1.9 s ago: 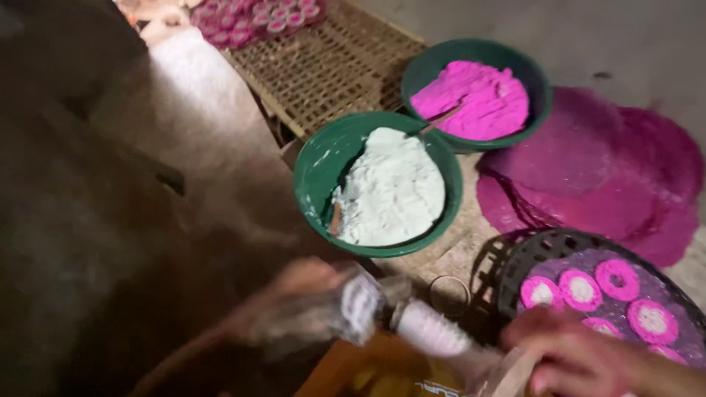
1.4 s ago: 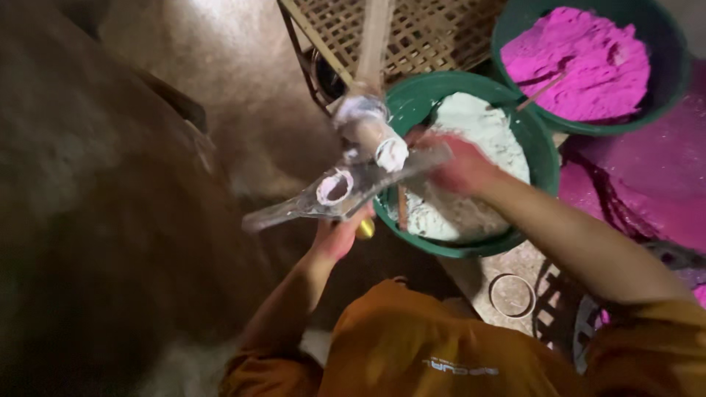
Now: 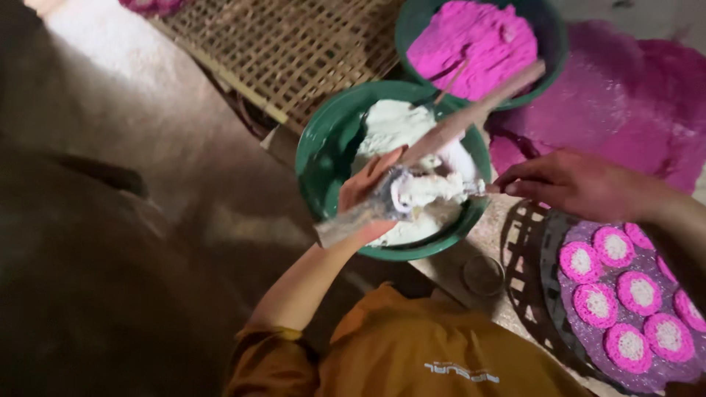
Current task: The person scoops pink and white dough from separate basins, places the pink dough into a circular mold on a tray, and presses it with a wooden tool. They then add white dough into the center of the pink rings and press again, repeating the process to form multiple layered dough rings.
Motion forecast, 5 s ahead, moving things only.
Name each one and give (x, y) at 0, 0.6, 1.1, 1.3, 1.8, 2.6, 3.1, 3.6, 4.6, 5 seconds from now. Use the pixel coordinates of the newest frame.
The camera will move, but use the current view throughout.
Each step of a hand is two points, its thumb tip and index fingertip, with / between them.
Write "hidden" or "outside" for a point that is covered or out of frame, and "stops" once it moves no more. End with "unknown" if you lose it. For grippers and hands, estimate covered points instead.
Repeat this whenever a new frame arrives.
wooden dough press with brass nozzle: (406, 185) (385, 159) (398, 145) (381, 137) (497, 232) (685, 380) outside (679, 247) (602, 127) (607, 131)
wooden spatula coated in white dough: (477, 189) (485, 187) (462, 170) (435, 197) (433, 205) (430, 217) stops
round black lattice tray: (629, 303) (629, 303) (629, 303) (629, 303) (629, 303) (629, 303) (629, 303) (629, 303) (629, 303) (651, 301)
left hand: (410, 195)/(402, 147) (407, 174)/(398, 145) (420, 165)/(382, 112) (403, 152)/(374, 108) (488, 292)/(519, 268) outside outside (702, 148)/outside (564, 254)/(572, 247) (604, 255)/(611, 239)
right hand: (504, 197)/(486, 194) (535, 216)/(513, 187) (473, 206)/(464, 177) (459, 223)/(448, 192) (691, 258)/(626, 159) outside outside outside (597, 151)/(625, 154) outside

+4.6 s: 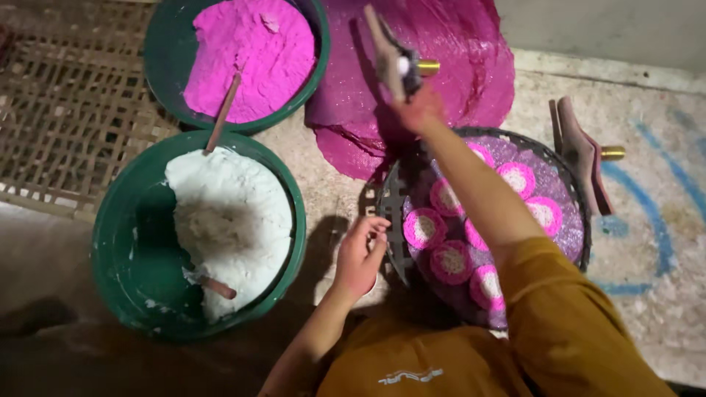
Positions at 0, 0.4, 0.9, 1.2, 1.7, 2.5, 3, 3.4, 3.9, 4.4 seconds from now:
purple mesh sheet with pink dough rings: (491, 226) (491, 226) (505, 220) (502, 218) (502, 215) outside outside outside stops
left hand: (383, 237)/(386, 227) (426, 209)/(425, 191) (446, 196)/(443, 179) (448, 195)/(445, 185) (486, 186)/(479, 182) outside outside (518, 256)/(515, 241) (362, 279)/(348, 267) (388, 218)/(384, 204)
right hand: (390, 103)/(419, 89) (583, 168)/(595, 154) (603, 226)/(609, 215) (603, 211)/(603, 207) (636, 208)/(645, 206) outside outside outside (529, 176)/(539, 161) (402, 119)/(438, 81)

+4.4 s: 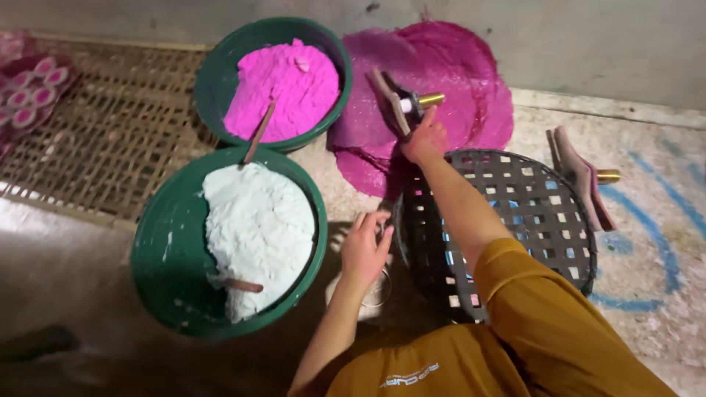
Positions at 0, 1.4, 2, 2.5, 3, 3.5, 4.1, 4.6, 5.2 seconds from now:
wooden dough press with brass nozzle: (404, 105) (702, 268) (657, 262) (626, 247) (506, 234) (441, 234) (438, 226) (426, 235) (577, 232)
purple mesh sheet: (381, 94) (472, 185) (466, 238) (460, 228) stops
thin white ring mold: (373, 289) (373, 289) (373, 289) (349, 285) (415, 254) (415, 254) (415, 254) (415, 254) (418, 261)
left hand: (390, 230)/(386, 216) (486, 241)/(513, 228) (425, 312)/(411, 277) (343, 290)/(334, 291) (404, 228)/(404, 209) (345, 194)/(366, 200) (352, 195)/(366, 203) (343, 199)/(358, 209) (434, 286)/(410, 234)
right hand: (403, 143)/(435, 110) (638, 310)/(678, 296) (604, 302)/(637, 282) (581, 294)/(608, 270) (530, 292)/(510, 277) (474, 232)/(486, 265) (461, 238)/(479, 250) (453, 247)/(460, 255) (627, 267)/(575, 266)

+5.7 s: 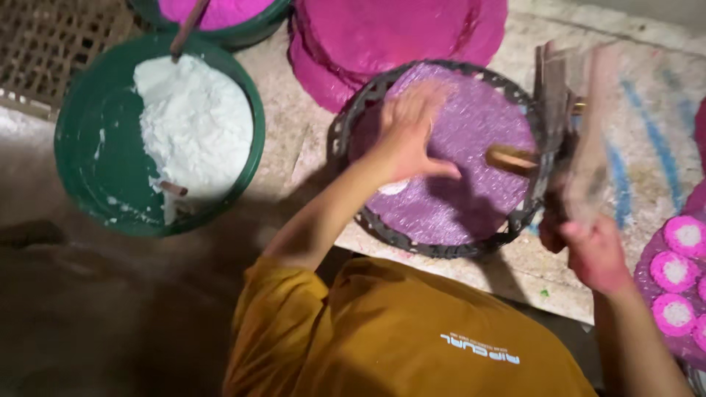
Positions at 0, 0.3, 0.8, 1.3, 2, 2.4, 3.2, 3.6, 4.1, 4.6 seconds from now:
wooden dough press with brass nozzle: (565, 163) (456, 313) (335, 334) (24, 215) (15, 204) outside (77, 159) (50, 144) (61, 138) (79, 161)
wooden spatula coated in white dough: (171, 189) (171, 189) (171, 189) (171, 189) (157, 168) (193, 204) (141, 151) (165, 163) (182, 151) (139, 160)
thin white ring mold: (380, 138) (376, 121) stops
left hand: (451, 172)/(438, 86) (438, 316)/(454, 278) (277, 319)/(295, 283) (81, 251)/(80, 237) (45, 202)/(14, 199) (5, 203)/outside (119, 172)/(71, 146) (76, 144)/outside (98, 149)/(30, 118) (105, 176)/(56, 136)
right hand: (569, 224)/(555, 212) (501, 330)/(512, 271) (429, 338)/(416, 296) (85, 142)/(37, 111) (166, 170)/(141, 171) (198, 199)/(174, 200) (174, 155)/(134, 142) (174, 178)/(143, 155) (178, 166)/(162, 151) (165, 159)/(130, 149)

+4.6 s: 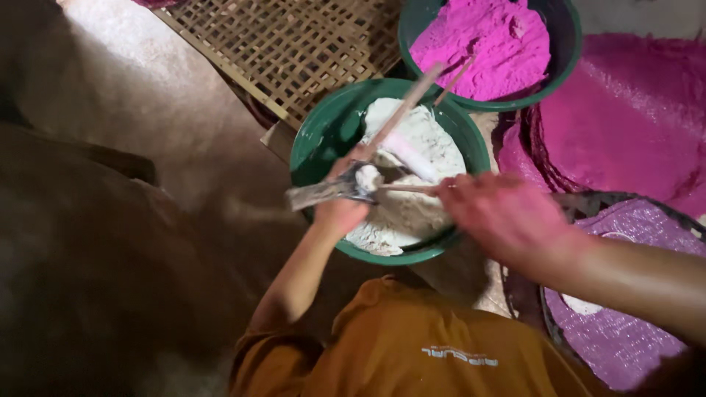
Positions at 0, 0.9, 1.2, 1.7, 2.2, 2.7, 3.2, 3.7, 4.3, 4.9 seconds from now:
wooden dough press with brass nozzle: (370, 168) (335, 145) (302, 106) (592, 303) outside outside outside outside (682, 328) (628, 277)
wooden spatula coated in white dough: (410, 189) (382, 182) (357, 201) (347, 203) (338, 206) stops
purple mesh sheet: (623, 292) (623, 292) (623, 292) (623, 292) (623, 292) (607, 285) (645, 284) (655, 277) stops
round black lattice tray: (620, 289) (620, 289) (620, 289) (620, 289) (620, 289) (605, 289) (644, 283) (652, 276) stops
thin white ring mold: (618, 240) (618, 240) (618, 240) (618, 240) (618, 240) (618, 240) (618, 240) (588, 279) (574, 276) (574, 276)
left hand: (375, 187)/(373, 144) (351, 162)/(333, 137) (329, 147)/(328, 140) (541, 298)/(565, 278) (673, 385)/outside (556, 205)/(558, 176) (538, 260)/(559, 235) (556, 294)/(569, 284) (637, 226)/(675, 218) (567, 180)/(587, 187)
right hand: (476, 212)/(448, 188) (408, 208)/(393, 181) (403, 221)/(388, 188) outside outside outside outside outside outside/(646, 375) (668, 309)/(624, 339)

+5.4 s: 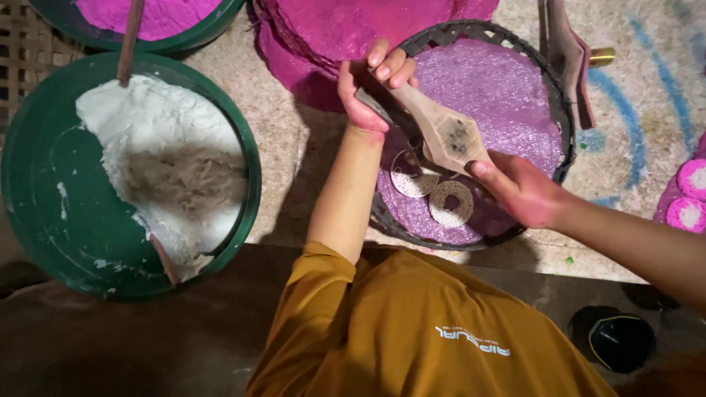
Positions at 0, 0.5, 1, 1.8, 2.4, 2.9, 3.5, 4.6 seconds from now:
wooden dough press with brass nozzle: (443, 138) (498, 168) (597, 185) (596, 185) (543, 175) (457, 135) (445, 119) (602, 170)
purple mesh sheet: (469, 138) (469, 138) (469, 138) (478, 146) stops
round black lattice tray: (469, 135) (469, 135) (469, 135) (480, 143) stops
thin white ring mold: (415, 173) (415, 173) (424, 176) (408, 136) (421, 151) (414, 150) (414, 150) (418, 158)
left hand: (350, 61)/(371, 68) (410, 110)/(430, 91) (424, 202)/(434, 137) (379, 149)/(381, 117) (421, 164)/(419, 135) (349, 66)/(377, 81) (359, 58)/(374, 72) (416, 184)/(428, 118)
right hand: (474, 162)/(470, 171) (547, 186)/(519, 201) (665, 249)/(574, 214) (652, 249)/(575, 209) (589, 218)/(533, 204) (493, 145)/(492, 179) (475, 136)/(482, 144) (654, 218)/(581, 208)

